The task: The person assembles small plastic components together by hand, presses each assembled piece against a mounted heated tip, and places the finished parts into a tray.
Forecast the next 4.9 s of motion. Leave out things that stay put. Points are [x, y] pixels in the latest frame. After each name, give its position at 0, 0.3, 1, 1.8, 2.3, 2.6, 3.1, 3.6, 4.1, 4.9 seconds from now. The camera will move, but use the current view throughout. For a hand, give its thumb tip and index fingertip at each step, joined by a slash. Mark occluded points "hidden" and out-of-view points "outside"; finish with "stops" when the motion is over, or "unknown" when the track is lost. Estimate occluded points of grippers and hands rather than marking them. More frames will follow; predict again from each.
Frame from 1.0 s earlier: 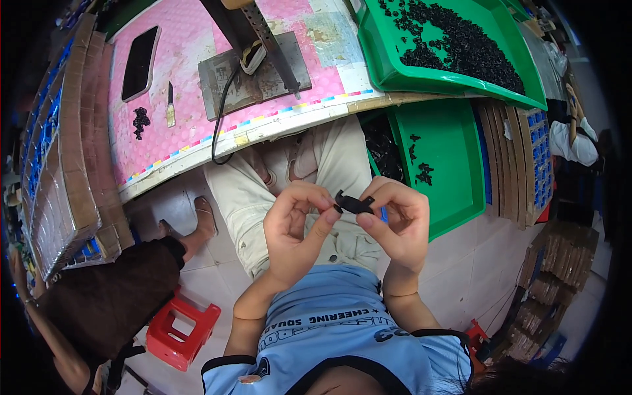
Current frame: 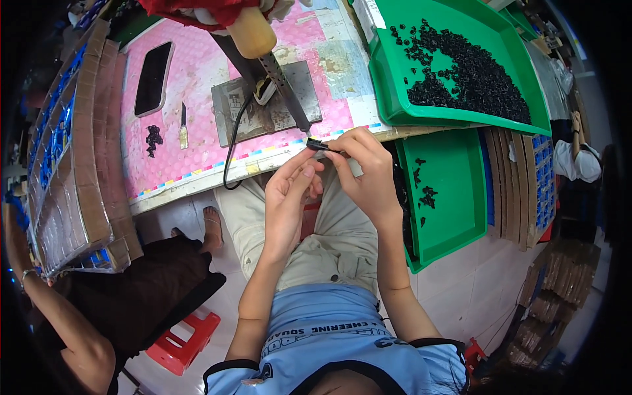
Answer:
small black plastic assembly: [317, 145] [316, 142] [324, 174] [318, 166] [315, 145] [314, 140] [313, 140] [313, 139] [330, 175] [353, 233]
left hand: [311, 168]/[312, 149] [309, 167]/[312, 146] [321, 180]/[328, 172] [310, 169]/[317, 169] [303, 163]/[312, 148] [301, 160]/[311, 142] [301, 163]/[311, 143] [303, 165]/[310, 142] [321, 196]/[323, 175] [341, 237]/[342, 220]
right hand: [337, 154]/[336, 149] [335, 150]/[334, 143] [347, 192]/[340, 173] [335, 176]/[338, 170] [336, 154]/[337, 146] [335, 148]/[338, 141] unknown

